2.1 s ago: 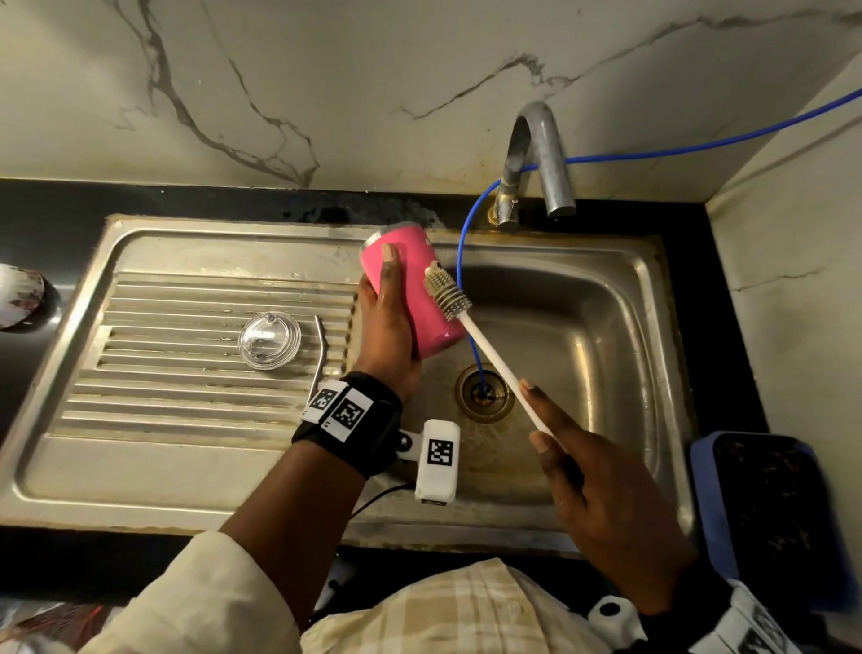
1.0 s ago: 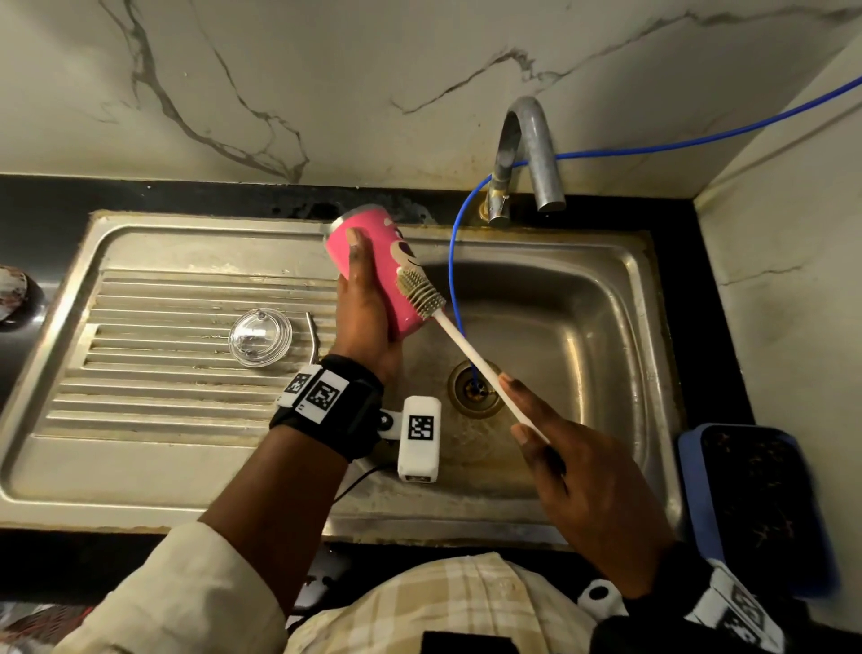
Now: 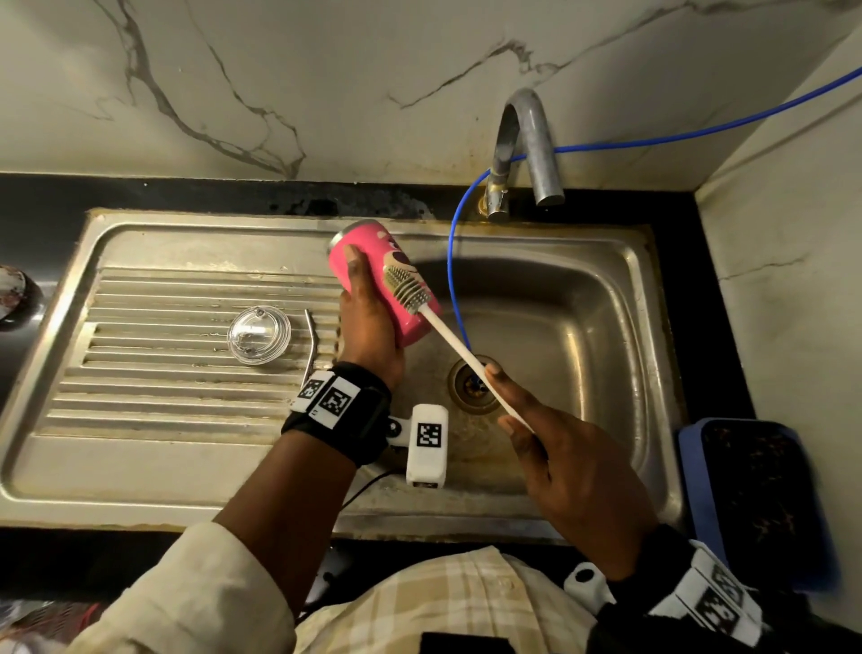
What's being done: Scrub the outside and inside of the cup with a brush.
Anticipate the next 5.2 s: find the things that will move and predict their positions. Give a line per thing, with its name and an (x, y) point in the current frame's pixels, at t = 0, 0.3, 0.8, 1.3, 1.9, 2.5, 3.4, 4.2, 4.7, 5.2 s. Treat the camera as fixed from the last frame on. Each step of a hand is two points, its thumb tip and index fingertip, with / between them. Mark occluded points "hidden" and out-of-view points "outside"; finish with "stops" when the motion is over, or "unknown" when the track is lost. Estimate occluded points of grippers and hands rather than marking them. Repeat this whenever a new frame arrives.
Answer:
pink cartoon bear cup: (385, 282) (365, 274) (392, 270) (413, 269) (418, 270) (395, 278) (423, 288) (412, 284) (403, 275) (389, 278)
white long-handled bottle brush: (461, 351) (463, 360) (476, 347) (495, 342) (508, 343) (498, 355) (509, 340) (502, 343) (507, 348) (506, 360)
left hand: (357, 253)/(395, 265) (343, 244)/(375, 262) (365, 239)/(400, 253) (384, 249)/(413, 253) (383, 253)/(421, 254) (384, 242)/(379, 259) (412, 251)/(404, 268) (400, 246)/(414, 259) (390, 236)/(403, 250) (363, 239)/(390, 255)
right hand: (506, 432)/(496, 367) (506, 440)/(497, 378) (522, 431)/(514, 366) (545, 423)/(534, 359) (555, 419)/(545, 357) (545, 430)/(533, 369) (558, 413)/(546, 356) (554, 419)/(541, 362) (554, 423)/(543, 365) (557, 435)/(543, 374)

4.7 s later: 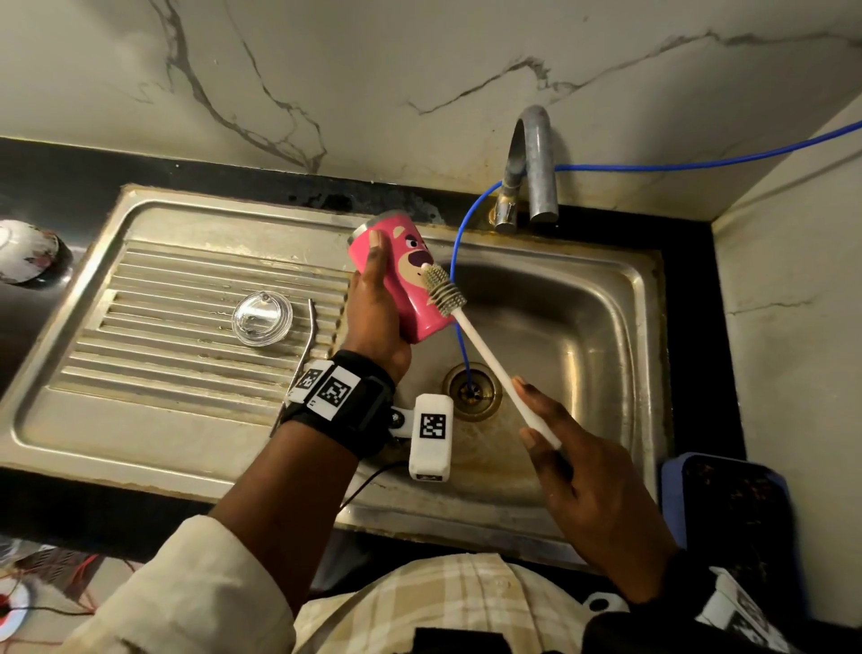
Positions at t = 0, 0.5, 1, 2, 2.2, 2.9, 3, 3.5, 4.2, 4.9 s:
pink cartoon bear cup: (401, 276) (387, 278) (394, 284) (388, 282) (395, 285) (384, 281) (400, 287) (401, 293) (396, 287) (378, 283)
white long-handled bottle brush: (489, 359) (485, 371) (484, 363) (482, 365) (480, 354) (485, 373) (480, 357) (472, 352) (480, 367) (478, 381)
left hand: (389, 238)/(406, 253) (363, 238)/(392, 256) (392, 245)/(376, 278) (366, 248)/(395, 264) (373, 251)/(402, 265) (372, 246)/(383, 271) (383, 254)/(398, 271) (380, 253)/(400, 269) (385, 252)/(384, 278) (343, 258)/(363, 275)
right hand: (526, 438)/(521, 379) (526, 450)/(519, 388) (525, 436)/(518, 377) (523, 444)/(514, 383) (522, 428)/(513, 371) (524, 449)/(515, 387) (522, 434)/(513, 376) (513, 430)/(505, 372) (521, 442)/(510, 383) (523, 458)/(511, 399)

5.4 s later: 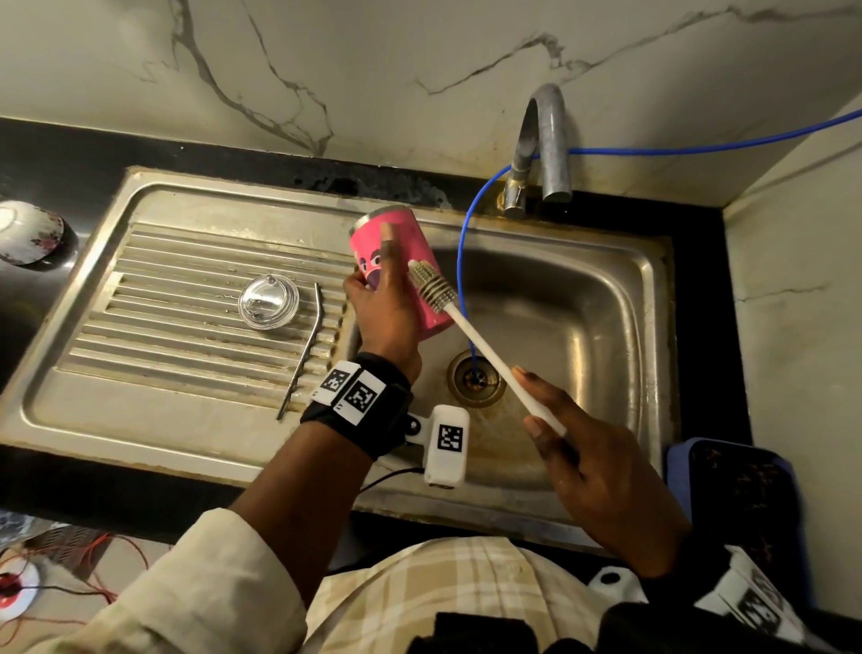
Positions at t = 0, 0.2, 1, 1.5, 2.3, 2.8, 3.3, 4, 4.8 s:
pink cartoon bear cup: (401, 271) (399, 265) (407, 268) (387, 254) (388, 260) (396, 264) (405, 267) (387, 264) (386, 261)
left hand: (387, 237)/(376, 266) (387, 233)/(376, 262) (378, 237)/(406, 253) (382, 218)/(371, 254) (370, 224)/(388, 251) (364, 238)/(404, 249) (397, 231)/(398, 251) (365, 230)/(386, 249) (379, 229)/(383, 248)

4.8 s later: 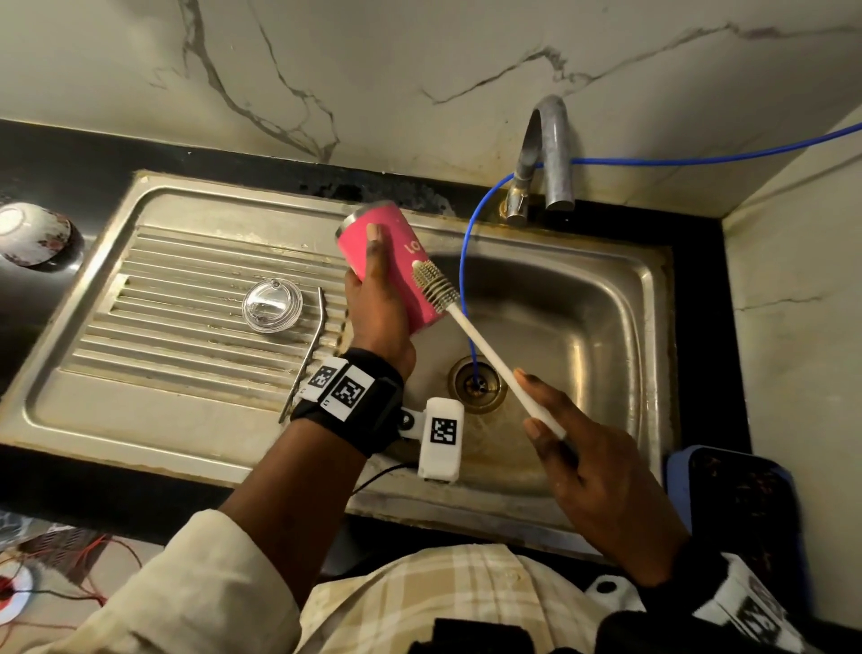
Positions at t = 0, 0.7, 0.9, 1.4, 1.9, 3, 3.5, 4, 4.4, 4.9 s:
pink cartoon bear cup: (389, 267) (382, 261) (406, 268) (404, 270) (385, 269) (396, 276) (386, 271) (396, 278) (401, 282) (405, 284)
left hand: (384, 236)/(386, 254) (379, 225)/(373, 258) (400, 228)/(400, 256) (403, 228)/(399, 257) (388, 234)/(390, 261) (398, 230)/(391, 268) (386, 236)/(385, 266) (385, 235)/(397, 267) (393, 235)/(395, 270) (389, 235)/(401, 263)
right hand: (526, 427)/(518, 368) (532, 439)/(522, 380) (528, 419)/(519, 362) (524, 432)/(516, 373) (520, 448)/(511, 388) (520, 432)/(510, 377) (530, 441)/(519, 380) (527, 435)/(516, 375) (532, 440)/(522, 380) (521, 431)/(510, 373)

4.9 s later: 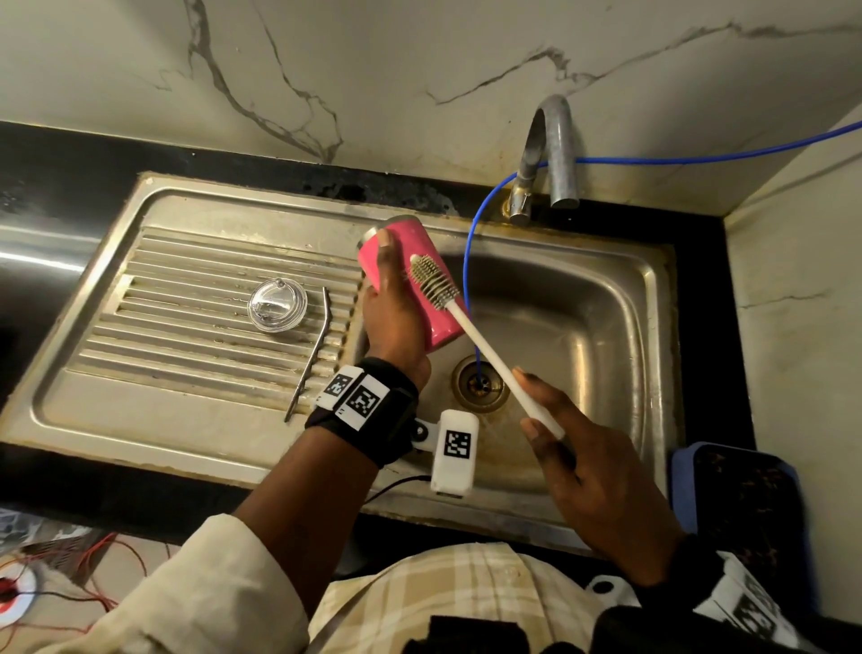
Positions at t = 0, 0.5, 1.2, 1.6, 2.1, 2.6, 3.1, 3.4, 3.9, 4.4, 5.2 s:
pink cartoon bear cup: (411, 283) (412, 282) (418, 282) (416, 282) (424, 279) (408, 266) (402, 269) (406, 265) (399, 264) (412, 275) (415, 275)
white long-handled bottle brush: (485, 349) (496, 352) (498, 344) (504, 346) (507, 346) (504, 350) (507, 361) (500, 349) (506, 362) (497, 355) (494, 349)
left hand: (396, 234)/(406, 263) (408, 237)/(401, 269) (419, 237)/(405, 267) (407, 245)/(389, 271) (412, 236)/(417, 255) (413, 228)/(401, 247) (395, 232)/(394, 255) (393, 229)/(401, 250) (406, 228)/(398, 249) (405, 241)/(406, 257) (400, 233)/(405, 254)
right hand: (528, 427)/(516, 370) (534, 429)/(525, 374) (534, 424)/(526, 369) (537, 422)/(531, 366) (543, 424)/(538, 365) (540, 430)/(533, 373) (544, 439)/(533, 379) (537, 430)/(527, 373) (543, 441)/(534, 380) (539, 431)/(527, 374) (533, 428)/(524, 372)

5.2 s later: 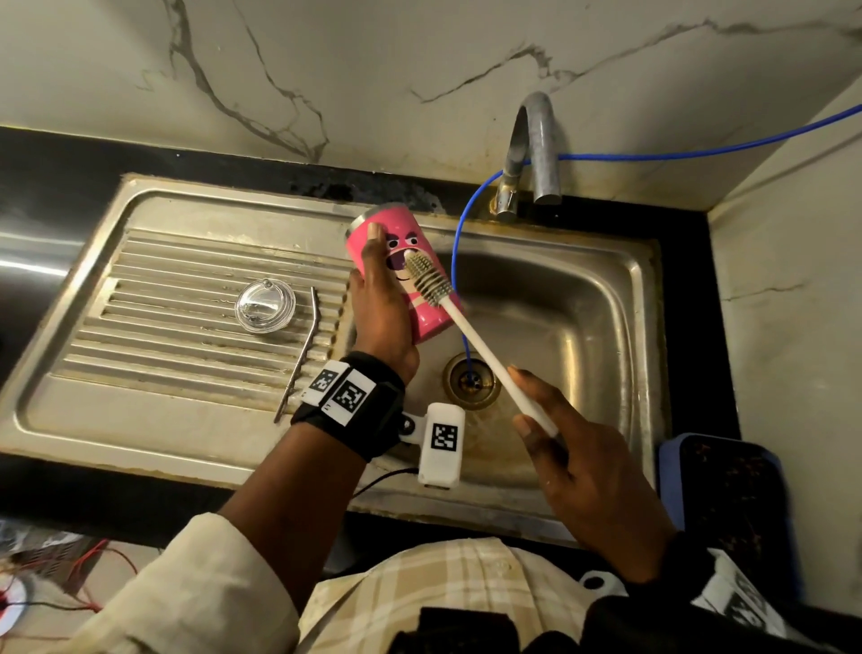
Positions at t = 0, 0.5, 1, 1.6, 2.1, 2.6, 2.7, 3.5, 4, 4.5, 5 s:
pink cartoon bear cup: (401, 272) (404, 270) (385, 265) (397, 265) (406, 263) (397, 260) (389, 262) (450, 270) (456, 370) (406, 291) (420, 292)
white long-handled bottle brush: (480, 344) (475, 338) (478, 352) (485, 338) (498, 328) (501, 327) (504, 337) (507, 166) (446, 246) (514, 319) (506, 340)
left hand: (384, 231)/(392, 252) (364, 236)/(385, 252) (356, 216)/(378, 251) (379, 221)/(393, 246) (379, 229)/(411, 238) (358, 220)/(394, 228) (344, 225)/(382, 232) (400, 255)/(447, 267) (424, 417)/(451, 350) (441, 321)/(404, 261) (447, 333)/(421, 269)
right hand: (519, 422)/(510, 366) (515, 420)/(507, 365) (516, 428)/(506, 372) (525, 417)/(517, 363) (532, 406)/(527, 353) (538, 408)/(532, 354) (543, 415)/(536, 359) (452, 316)/(509, 244) (491, 394)/(483, 303) (565, 385)/(546, 334) (546, 422)/(535, 362)

